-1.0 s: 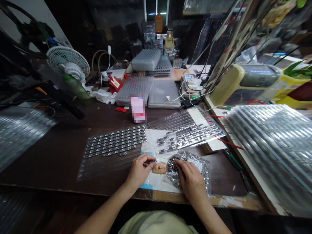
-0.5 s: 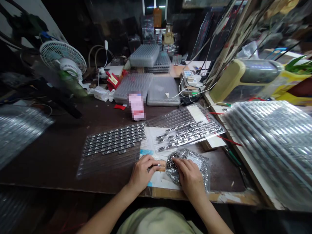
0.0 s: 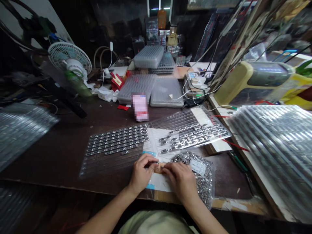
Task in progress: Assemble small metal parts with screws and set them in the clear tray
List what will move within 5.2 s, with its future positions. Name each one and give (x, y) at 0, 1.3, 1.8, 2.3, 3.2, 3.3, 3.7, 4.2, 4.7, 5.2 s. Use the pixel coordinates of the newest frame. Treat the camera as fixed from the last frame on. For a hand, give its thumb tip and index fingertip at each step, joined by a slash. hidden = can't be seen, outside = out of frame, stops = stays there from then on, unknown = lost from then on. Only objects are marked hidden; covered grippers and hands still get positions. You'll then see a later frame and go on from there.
small metal part: (155, 162) hidden (162, 165) (133, 148) hidden hidden hidden hidden hidden hidden
small metal part: hidden hidden hidden hidden (159, 140) (159, 140) (149, 158) (158, 168) (153, 162) (154, 162)
left hand: (157, 163)/(159, 163) (168, 169)/(170, 167) (161, 161)/(163, 160) (137, 146)/(137, 144) (161, 139)/(161, 140) (161, 139)/(161, 139) (152, 159)/(155, 156) (162, 168)/(164, 166) (156, 162)/(158, 161) (156, 162)/(158, 161)
right hand: (167, 167)/(166, 168) (181, 168)/(178, 163) (179, 168)/(175, 167) (163, 167)/(163, 169) (177, 167)/(177, 167) (177, 167)/(177, 168) (180, 166)/(177, 163) (180, 168)/(176, 163) (163, 167)/(163, 168) (167, 162)/(165, 160)

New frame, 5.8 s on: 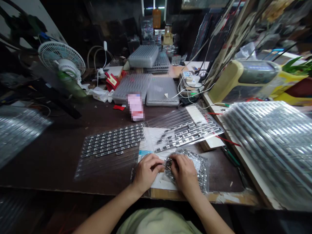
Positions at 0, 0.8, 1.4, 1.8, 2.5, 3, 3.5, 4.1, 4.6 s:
small metal part: hidden (157, 150) (155, 151) (147, 153) (155, 166) (151, 161) (151, 161) (162, 166) (162, 166)
left hand: (162, 164)/(164, 163) (151, 149)/(152, 148) (160, 150)/(159, 150) (147, 153)/(151, 150) (157, 166)/(161, 163) (154, 161)/(156, 161) (153, 161)/(155, 160) (163, 165)/(166, 163) (164, 168)/(167, 167)
right hand: (173, 160)/(170, 159) (164, 163)/(164, 164) (163, 162)/(161, 160) (166, 161)/(166, 161) (174, 161)/(170, 160) (162, 164)/(162, 165) (162, 164)/(160, 158) (172, 166)/(171, 167) (174, 167)/(171, 166)

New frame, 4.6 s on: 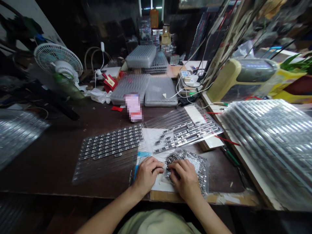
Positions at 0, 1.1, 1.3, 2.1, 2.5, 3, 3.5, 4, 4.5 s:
small metal part: hidden hidden (149, 142) (153, 167) (154, 167) (148, 162) (149, 162) (161, 167) hidden

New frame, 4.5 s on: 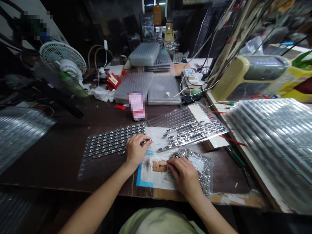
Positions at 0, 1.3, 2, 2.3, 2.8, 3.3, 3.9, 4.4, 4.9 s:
small metal part: hidden (153, 149) (156, 165) (157, 167) (150, 160) (155, 158) (164, 167) (135, 147) hidden
left hand: (151, 142)/(152, 141) (154, 147)/(155, 147) (159, 166)/(161, 163) (160, 167)/(162, 164) (153, 159)/(154, 158) (159, 158)/(160, 157) (167, 167)/(169, 165) (139, 147)/(138, 146) (164, 150)/(164, 149)
right hand: (169, 164)/(168, 165) (174, 161)/(172, 159) (178, 165)/(173, 161) (176, 165)/(172, 164) (159, 165)/(159, 165) (173, 166)/(173, 166) (177, 165)/(174, 165) (162, 167)/(164, 169) (159, 166)/(158, 164)

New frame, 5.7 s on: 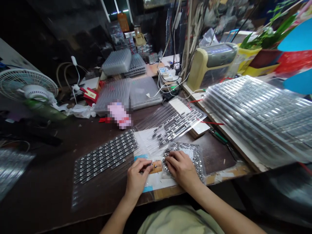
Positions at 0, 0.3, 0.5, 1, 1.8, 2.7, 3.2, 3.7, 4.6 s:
small metal part: (149, 165) (151, 167) (152, 168) (143, 163) (158, 166) (124, 159) hidden hidden hidden
small metal part: hidden hidden hidden hidden hidden hidden (151, 137) (138, 163) (140, 171)
left hand: (152, 165)/(153, 163) (155, 167)/(156, 164) (155, 168)/(157, 165) (146, 162)/(147, 161) (160, 165)/(162, 163) (127, 157)/(127, 156) (154, 136)/(154, 135) (140, 162)/(142, 160) (142, 170)/(144, 166)
right hand: (168, 161)/(166, 160) (170, 159)/(165, 157) (170, 160)/(164, 158) (153, 167)/(153, 166) (169, 162)/(168, 162) (154, 168)/(156, 168) (156, 166)/(155, 162) (155, 159)/(156, 160) (153, 167)/(153, 167)

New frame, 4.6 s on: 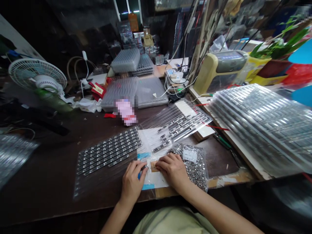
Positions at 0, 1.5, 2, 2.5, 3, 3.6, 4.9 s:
small metal part: (143, 168) (147, 160) (147, 161) (160, 164) (161, 166) (126, 156) hidden
left hand: (145, 168)/(147, 164) (150, 160)/(152, 159) (150, 160)/(152, 159) (162, 164)/(164, 161) (165, 167)/(166, 165) (130, 153)/(131, 152) (157, 166)/(159, 163)
right hand: (156, 166)/(156, 165) (159, 164)/(160, 164) (162, 163)/(159, 159) (170, 162)/(169, 162) (173, 162)/(169, 160) (157, 165)/(156, 165) (172, 159)/(167, 156)

